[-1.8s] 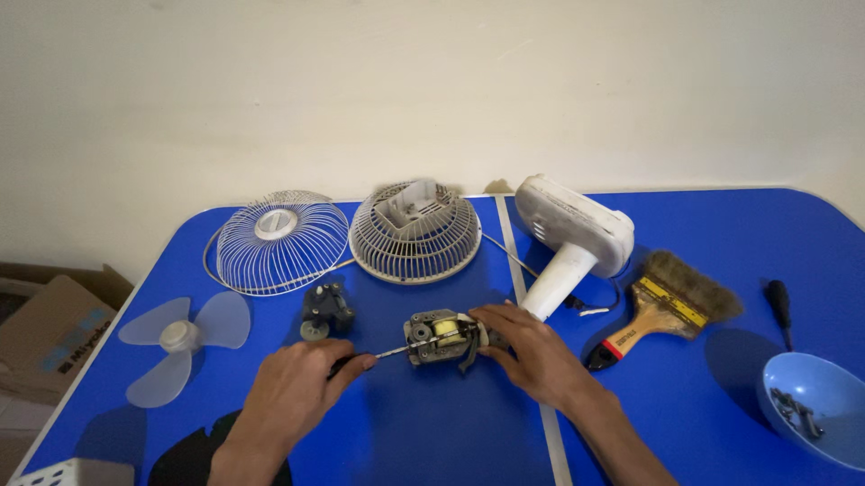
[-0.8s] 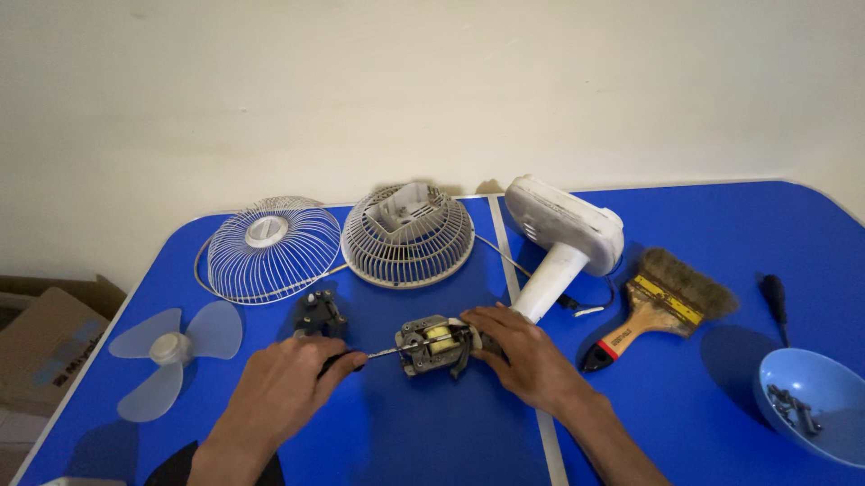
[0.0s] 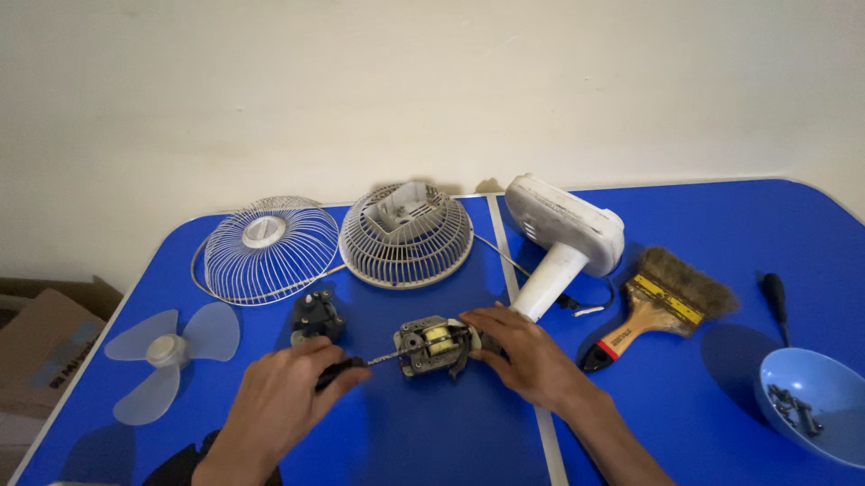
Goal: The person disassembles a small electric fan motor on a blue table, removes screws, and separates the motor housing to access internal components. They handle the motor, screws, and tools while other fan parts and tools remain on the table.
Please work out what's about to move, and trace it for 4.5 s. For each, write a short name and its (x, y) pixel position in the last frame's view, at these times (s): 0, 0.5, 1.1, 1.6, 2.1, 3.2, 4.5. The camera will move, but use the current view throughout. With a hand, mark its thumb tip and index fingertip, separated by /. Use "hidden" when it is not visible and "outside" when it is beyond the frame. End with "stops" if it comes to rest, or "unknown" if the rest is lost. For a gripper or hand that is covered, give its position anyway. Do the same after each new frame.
left hand: (364, 376)/(345, 363) (358, 369)/(335, 383) (352, 360)/(329, 400) (366, 387)/(337, 369) (355, 373)/(338, 378) (340, 353)/(321, 408) (328, 350)/(310, 420)

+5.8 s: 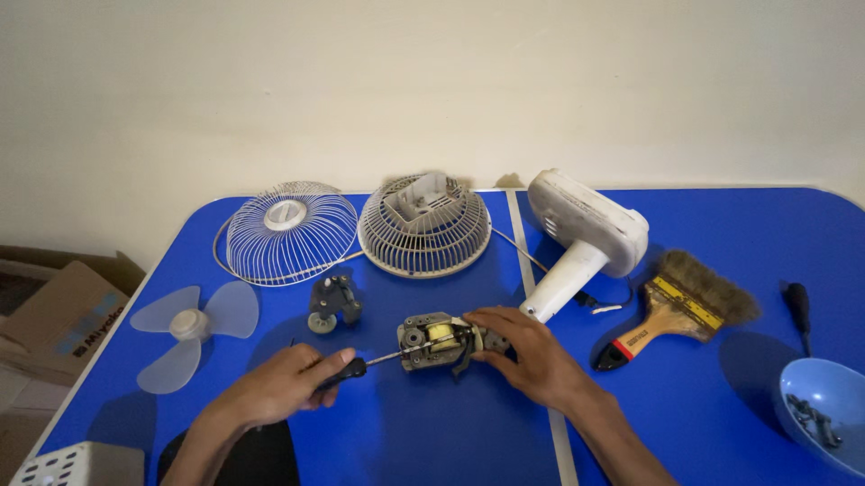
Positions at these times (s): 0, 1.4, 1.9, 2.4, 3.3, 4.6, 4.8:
left hand: (353, 352)/(320, 408) (350, 347)/(320, 388) (346, 349)/(330, 372) (350, 357)/(328, 380) (359, 363)/(331, 375) (349, 347)/(319, 402) (357, 356)/(321, 397)

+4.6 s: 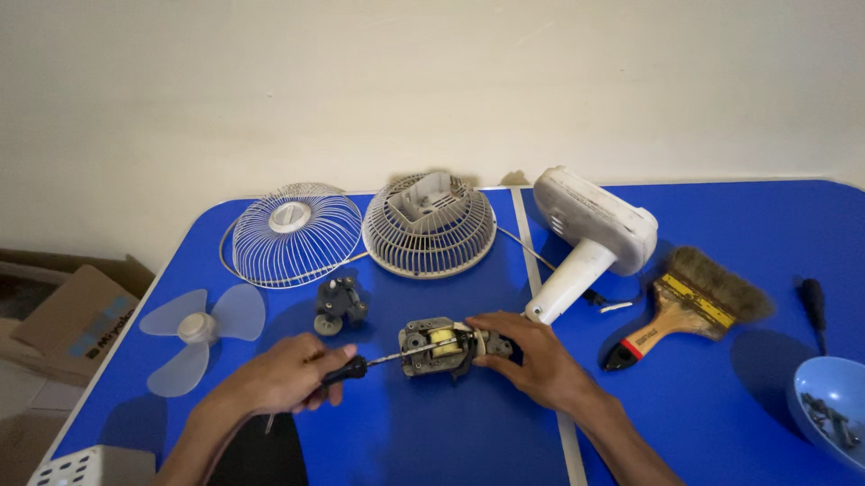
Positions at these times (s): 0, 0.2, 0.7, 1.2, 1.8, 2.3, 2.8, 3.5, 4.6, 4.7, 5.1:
left hand: (355, 347)/(327, 402) (363, 356)/(329, 397) (357, 337)/(324, 384) (352, 342)/(332, 350) (360, 343)/(332, 377) (361, 343)/(334, 371) (359, 351)/(337, 371) (362, 364)/(338, 366) (366, 366)/(340, 378) (364, 365)/(337, 383) (357, 356)/(333, 379)
right hand: (478, 363)/(472, 321) (480, 363)/(473, 321) (479, 364)/(471, 321) (479, 363)/(471, 321) (478, 374)/(471, 324) (468, 371)/(471, 327) (461, 382)/(472, 318) (465, 379)/(472, 321) (465, 379)/(474, 331) (465, 377)/(475, 336) (474, 378)/(473, 353)

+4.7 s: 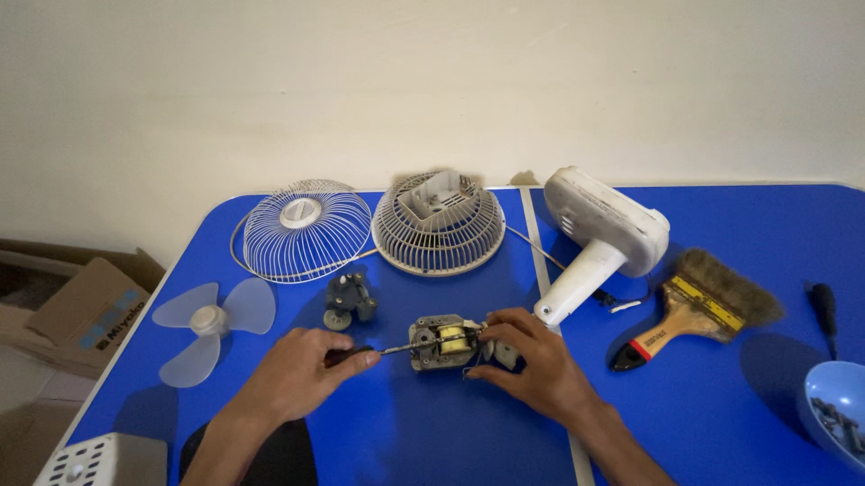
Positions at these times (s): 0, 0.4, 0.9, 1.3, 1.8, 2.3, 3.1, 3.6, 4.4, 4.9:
black-handled long screwdriver: (378, 352) (375, 355) (375, 356) (375, 356) (378, 362) (378, 361) (378, 370) stops
left hand: (373, 362)/(346, 379) (367, 353)/(342, 376) (366, 353)/(347, 377) (367, 357)/(345, 380) (369, 348)/(346, 385) (367, 352)/(350, 380) (373, 353)/(346, 405) (380, 374)/(362, 364) (370, 377)/(352, 406) (381, 386)/(364, 371)
right hand: (473, 376)/(483, 336) (482, 378)/(481, 352) (486, 381)/(482, 369) (490, 379)/(481, 368) (479, 386)/(475, 375) (487, 386)/(483, 372) (497, 356)/(483, 317) (498, 350)/(477, 321) (489, 369)/(485, 322) (490, 370)/(484, 329)

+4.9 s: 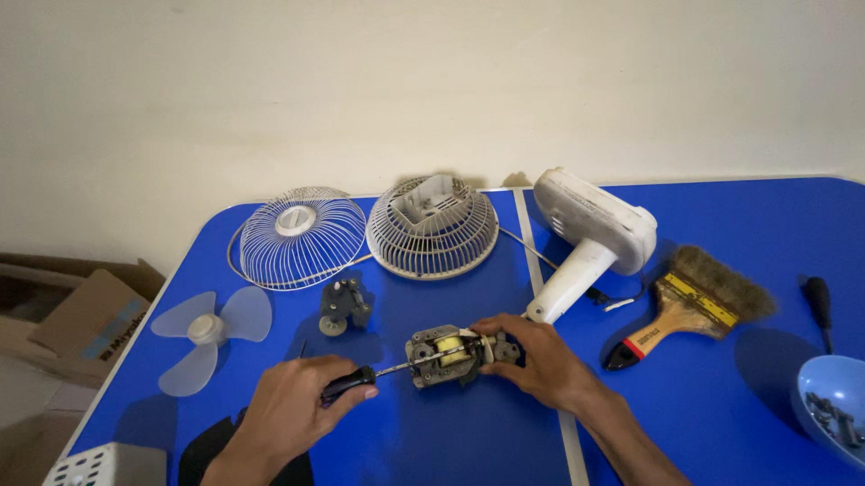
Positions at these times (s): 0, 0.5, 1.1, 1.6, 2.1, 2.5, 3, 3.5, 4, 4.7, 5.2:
left hand: (374, 391)/(357, 376) (360, 367)/(335, 409) (372, 383)/(351, 384) (363, 369)/(339, 407) (368, 382)/(344, 370) (361, 374)/(337, 408) (361, 362)/(333, 395) (366, 370)/(338, 399) (358, 357)/(325, 400) (364, 361)/(337, 412) (369, 386)/(338, 367)

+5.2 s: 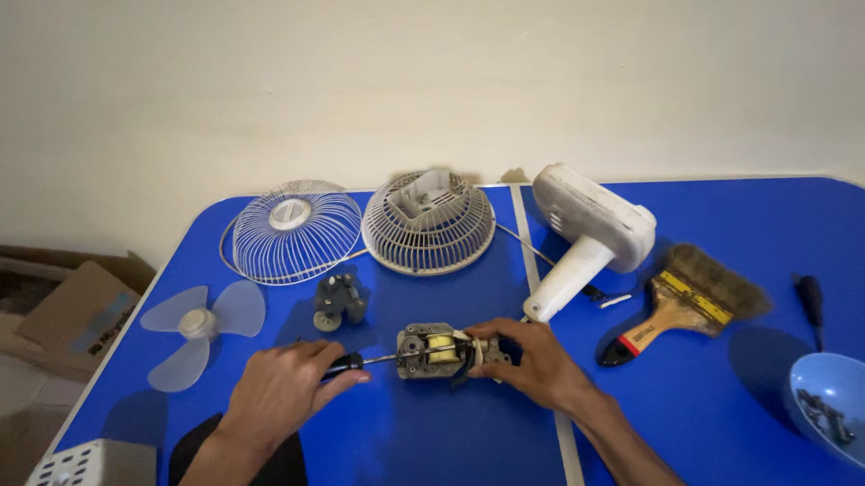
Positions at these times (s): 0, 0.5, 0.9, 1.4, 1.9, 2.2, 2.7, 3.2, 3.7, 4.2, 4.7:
left hand: (367, 379)/(336, 361) (368, 368)/(315, 407) (369, 387)/(319, 377) (354, 362)/(327, 393) (356, 377)/(332, 362) (362, 387)/(340, 362) (359, 358)/(327, 400) (361, 376)/(336, 351) (344, 359)/(319, 386) (356, 350)/(320, 393) (355, 372)/(327, 372)

